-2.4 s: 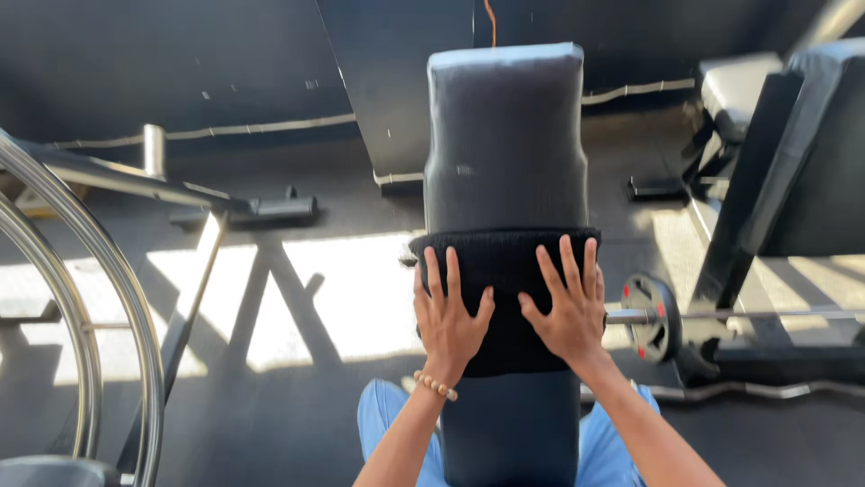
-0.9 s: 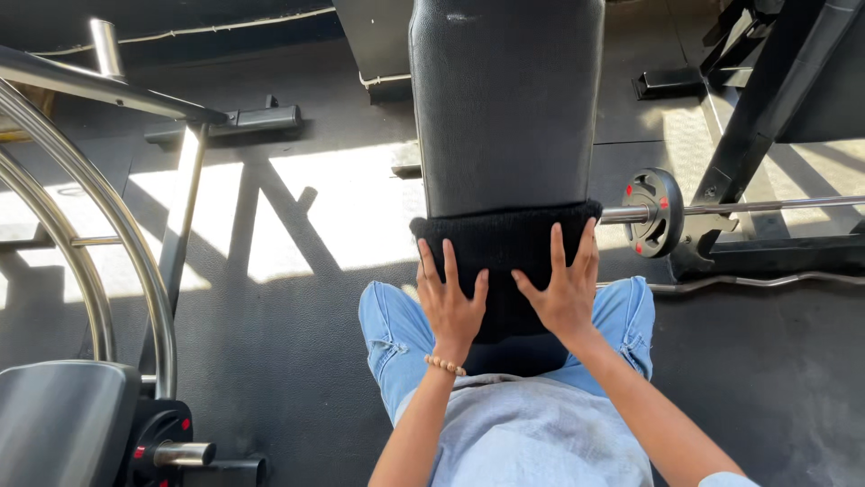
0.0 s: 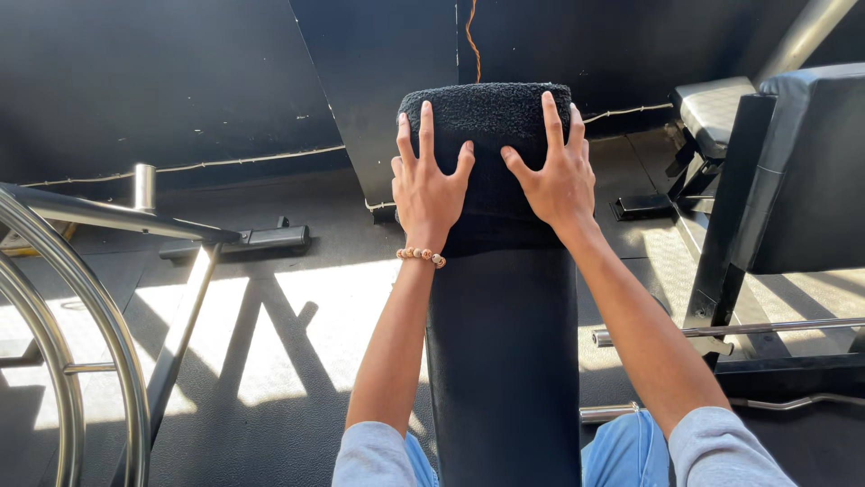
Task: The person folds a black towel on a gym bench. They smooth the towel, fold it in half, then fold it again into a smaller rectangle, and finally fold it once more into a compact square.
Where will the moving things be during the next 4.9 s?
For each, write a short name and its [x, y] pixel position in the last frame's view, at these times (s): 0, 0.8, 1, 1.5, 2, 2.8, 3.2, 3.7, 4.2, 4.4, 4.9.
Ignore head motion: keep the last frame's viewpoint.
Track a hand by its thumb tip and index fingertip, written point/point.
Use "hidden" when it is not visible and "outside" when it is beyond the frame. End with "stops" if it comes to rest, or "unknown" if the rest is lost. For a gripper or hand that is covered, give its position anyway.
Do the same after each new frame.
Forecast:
black folded towel: [488, 165] [504, 355] [509, 463] [507, 391] [488, 163] [502, 336] [511, 475] [498, 289] [481, 129] [483, 159] [494, 301]
left hand: [471, 153]/[427, 112] [483, 356]/[444, 323] [489, 455]/[448, 419] [487, 384]/[444, 349] [465, 146]/[415, 104] [474, 330]/[422, 296] [485, 480]/[440, 443] [473, 281]/[427, 244] [445, 108]/[414, 82] [449, 148]/[420, 113] [461, 292]/[436, 257]
right hand: [504, 161]/[549, 101] [519, 354]/[560, 303] [522, 449]/[557, 403] [524, 388]/[562, 336] [505, 149]/[548, 90] [518, 329]/[558, 278] [533, 474]/[562, 431] [524, 278]/[561, 220] [505, 109]/[535, 68] [509, 148]/[543, 97] [521, 291]/[558, 245]

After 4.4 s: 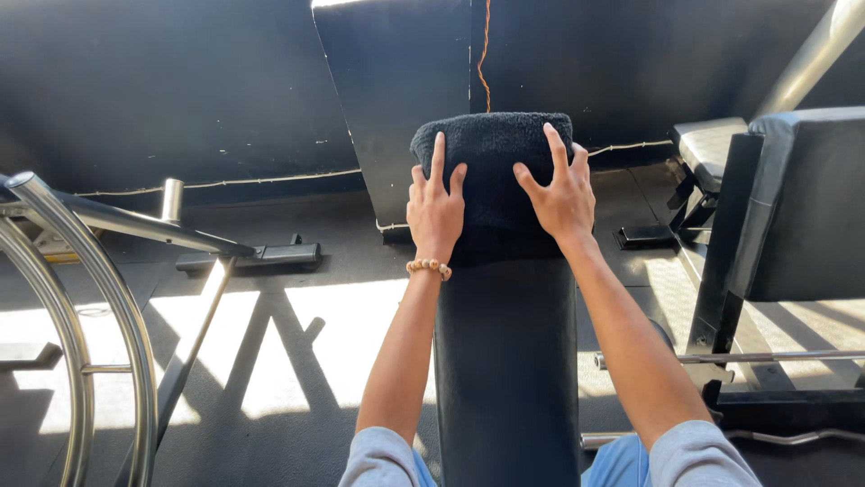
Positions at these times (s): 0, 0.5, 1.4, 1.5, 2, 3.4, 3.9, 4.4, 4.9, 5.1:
black folded towel: [495, 184] [502, 309] [506, 351] [502, 297] [501, 156] [515, 426] [506, 234] [503, 157] [505, 248] [507, 319]
left hand: [466, 173]/[441, 143] [473, 300]/[451, 267] [474, 339]/[446, 306] [469, 280]/[440, 247] [470, 131]/[444, 113] [489, 428]/[443, 391] [481, 224]/[432, 190] [480, 138]/[433, 115] [487, 245]/[435, 210] [489, 316]/[438, 280]
right hand: [517, 175]/[548, 133] [526, 301]/[559, 261] [536, 346]/[558, 306] [531, 288]/[552, 250] [537, 132]/[553, 106] [542, 420]/[562, 382] [533, 221]/[553, 175] [536, 144]/[557, 103] [543, 241]/[590, 203] [544, 313]/[594, 278]

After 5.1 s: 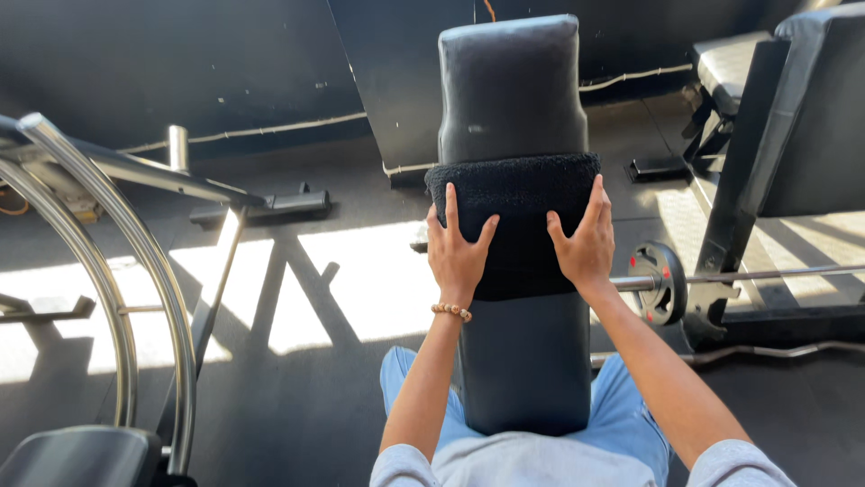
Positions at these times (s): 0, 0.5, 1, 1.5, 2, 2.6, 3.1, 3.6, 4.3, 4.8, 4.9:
black folded towel: [516, 227] [524, 368] [515, 184] [510, 55] [512, 119] [525, 269] [526, 365] [520, 240] [511, 75] [513, 183] [515, 220]
left hand: [499, 225]/[448, 192] [509, 373]/[465, 341] [501, 171]/[447, 132] [489, 23]/[438, 8] [487, 111]/[440, 80] [496, 276]/[450, 246] [499, 367]/[457, 338] [497, 236]/[454, 207] [486, 56]/[440, 30] [487, 177]/[442, 147] [493, 218]/[450, 188]
right hand: [552, 221]/[601, 183] [556, 367]/[600, 333] [554, 179]/[602, 138] [547, 30]/[592, 3] [546, 106]/[592, 69] [551, 266]/[597, 228] [552, 361]/[595, 326] [553, 236]/[602, 191] [547, 58]/[594, 20] [548, 173]/[597, 129] [552, 213]/[601, 170]

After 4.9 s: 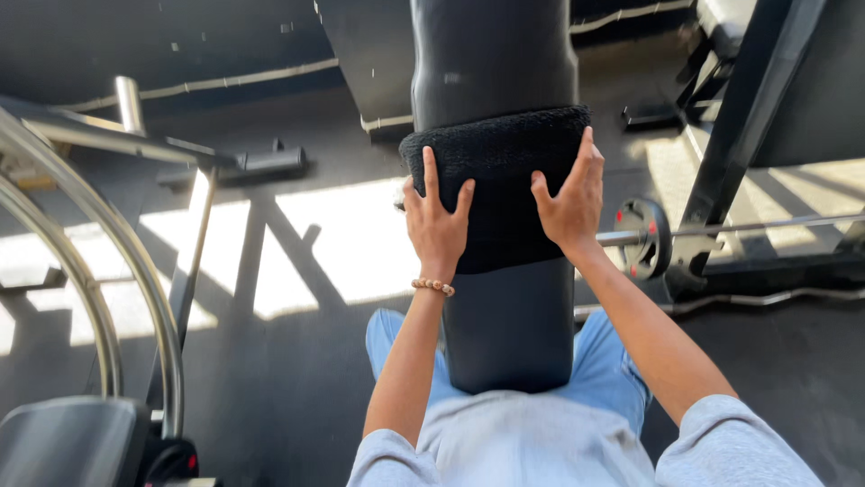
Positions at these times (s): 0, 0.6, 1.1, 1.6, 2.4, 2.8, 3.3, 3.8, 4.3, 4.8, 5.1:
black folded towel: [497, 192] [508, 338] [499, 135] [496, 68] [505, 285] [504, 298] [496, 120] [492, 40] [494, 132] [506, 319] [506, 317]
left hand: [473, 191]/[426, 158] [485, 334]/[446, 303] [468, 119]/[418, 82] [461, 49]/[411, 14] [476, 286]/[431, 258] [475, 291]/[432, 263] [469, 97]/[419, 61] [464, 13]/outside [468, 116]/[419, 83] [486, 314]/[445, 286] [490, 314]/[447, 286]
right hand: [536, 183]/[590, 135] [539, 328]/[583, 292] [534, 121]/[593, 66] [534, 54]/[585, 4] [535, 279]/[579, 240] [534, 292]/[580, 254] [539, 104]/[593, 56] [539, 22]/outside [540, 119]/[591, 74] [540, 309]/[584, 275] [541, 305]/[583, 272]

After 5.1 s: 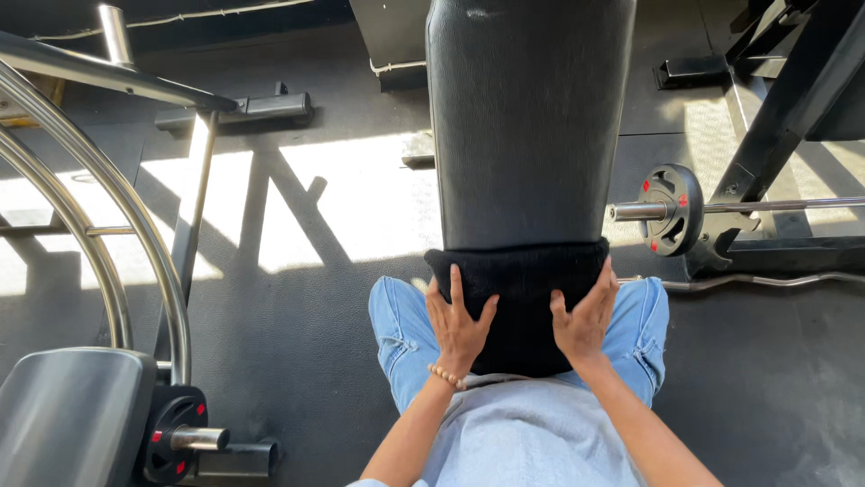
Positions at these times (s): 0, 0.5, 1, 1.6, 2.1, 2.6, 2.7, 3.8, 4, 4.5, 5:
black folded towel: [518, 308] [526, 83] outside [528, 185] [521, 315] [524, 171] [528, 138] [531, 49] [527, 132] [523, 286] [516, 290]
left hand: [500, 303]/[455, 272] [500, 56]/outside outside [494, 179]/[437, 137] [494, 313]/[450, 281] [492, 162]/[440, 117] [492, 127]/[438, 78] [478, 31]/outside [480, 123]/[421, 80] [483, 281]/[436, 249] [486, 281]/[438, 247]
right hand: [557, 297]/[608, 264] [582, 57]/[655, 7] outside [571, 169]/[641, 127] [559, 310]/[608, 277] [574, 161]/[635, 111] [577, 126]/[643, 67] [584, 14]/outside [571, 110]/[632, 47] [559, 279]/[602, 240] [555, 285]/[598, 246]

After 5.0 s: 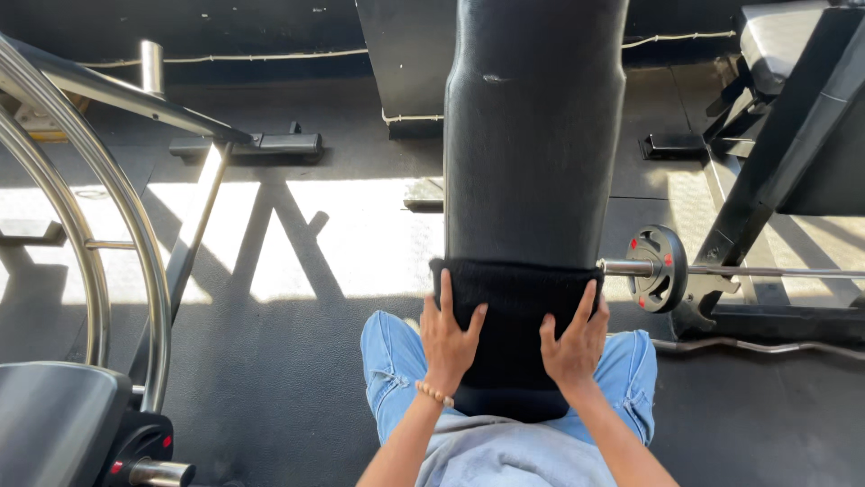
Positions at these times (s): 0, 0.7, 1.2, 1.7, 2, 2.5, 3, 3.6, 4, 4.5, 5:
black folded towel: [515, 325] [546, 34] [548, 43] [528, 195] [520, 284] [515, 316] [496, 202] [558, 29] [559, 112] [526, 339] [500, 303]
left hand: [486, 313]/[444, 278] [507, 4]/outside [504, 17]/outside [494, 181]/[451, 142] [489, 272]/[453, 235] [479, 317]/[442, 286] [451, 269]/[419, 260] [530, 5]/outside [597, 122]/[640, 66] [547, 337]/[555, 301] [504, 350]/[449, 340]
right hand: [551, 323]/[593, 289] [593, 4]/outside [607, 2]/outside [579, 182]/[632, 140] [568, 279]/[612, 246] [557, 295]/[600, 263] [456, 170]/[454, 113] [601, 1]/outside [602, 156]/[652, 130] [582, 339]/[617, 317] [468, 297]/[435, 261]

